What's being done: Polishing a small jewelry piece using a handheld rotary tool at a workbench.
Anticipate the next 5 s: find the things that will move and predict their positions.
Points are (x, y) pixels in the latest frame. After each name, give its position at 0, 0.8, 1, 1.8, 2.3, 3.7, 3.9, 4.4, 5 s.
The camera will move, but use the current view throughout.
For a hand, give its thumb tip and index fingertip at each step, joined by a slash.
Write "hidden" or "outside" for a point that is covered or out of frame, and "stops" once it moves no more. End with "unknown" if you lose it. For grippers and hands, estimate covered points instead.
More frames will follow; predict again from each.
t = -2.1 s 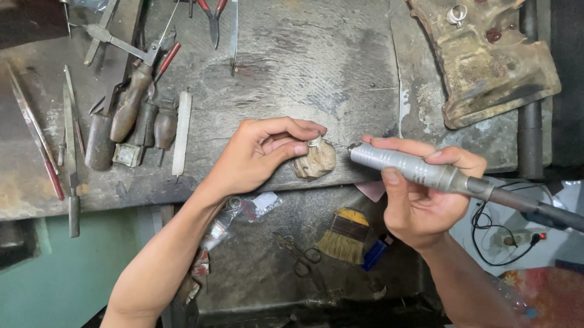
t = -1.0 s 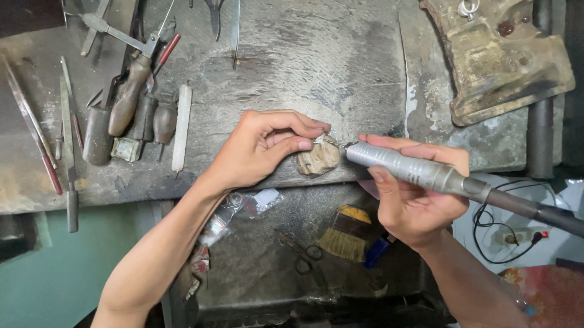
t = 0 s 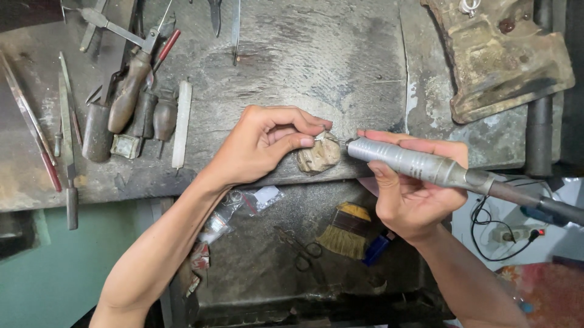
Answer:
silver rotary tool handpiece: (414, 164) (411, 167) (411, 167) (414, 165) (445, 165) (415, 165) (414, 161) (409, 166) (410, 166)
right hand: (371, 161)/(408, 145) (369, 159)/(408, 148) (369, 161)/(409, 146) (369, 159)/(407, 143) (419, 161)/(466, 158) (374, 160)/(410, 146) (369, 158)/(402, 142) (360, 162)/(396, 145) (361, 161)/(393, 146)

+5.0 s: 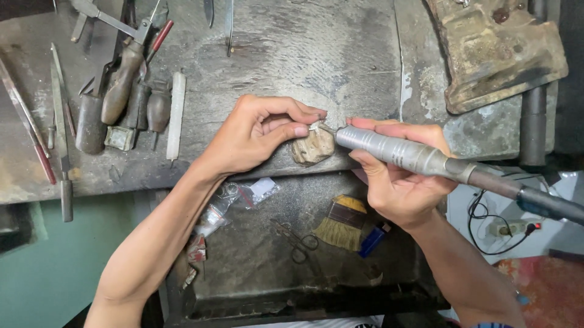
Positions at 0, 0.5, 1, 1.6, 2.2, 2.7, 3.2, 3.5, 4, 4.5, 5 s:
silver rotary tool handpiece: (402, 154) (402, 152) (418, 156) (405, 155) (401, 156) (402, 156) (424, 156) (416, 151) (405, 156) stops
right hand: (354, 150)/(386, 135) (352, 149)/(382, 132) (377, 149)/(413, 135) (365, 150)/(409, 136) (354, 152)/(389, 137) (353, 152)/(387, 137) (383, 148)/(430, 137) (377, 150)/(417, 134) (361, 151)/(393, 136) (355, 150)/(385, 132) (354, 150)/(380, 134)

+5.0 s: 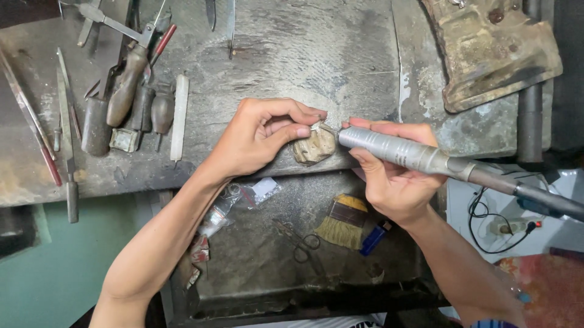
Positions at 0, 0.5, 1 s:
silver rotary tool handpiece: (404, 152) (424, 155) (428, 148)
left hand: (310, 131)/(317, 125) (309, 128)/(316, 126) (306, 124)/(316, 107)
right hand: (354, 149)/(380, 133) (383, 148)/(410, 135) (392, 142)/(436, 120)

